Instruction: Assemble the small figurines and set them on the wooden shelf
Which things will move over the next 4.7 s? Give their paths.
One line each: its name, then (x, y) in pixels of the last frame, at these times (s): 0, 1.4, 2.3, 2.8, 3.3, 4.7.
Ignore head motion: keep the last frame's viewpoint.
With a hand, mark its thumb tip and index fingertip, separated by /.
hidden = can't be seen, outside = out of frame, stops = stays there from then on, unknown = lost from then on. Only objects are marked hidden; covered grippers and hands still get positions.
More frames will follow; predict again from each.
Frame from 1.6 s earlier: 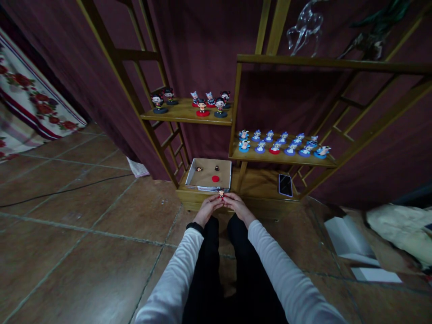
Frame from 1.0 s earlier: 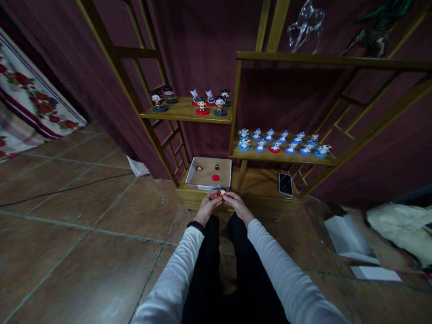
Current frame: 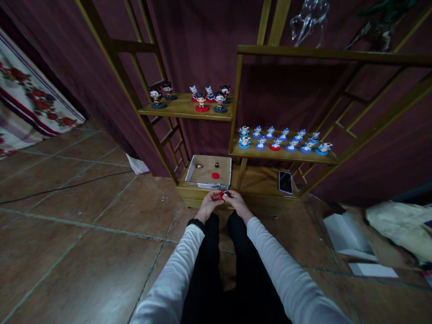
left hand: (224, 203)/(222, 194) (219, 195)/(219, 191) stops

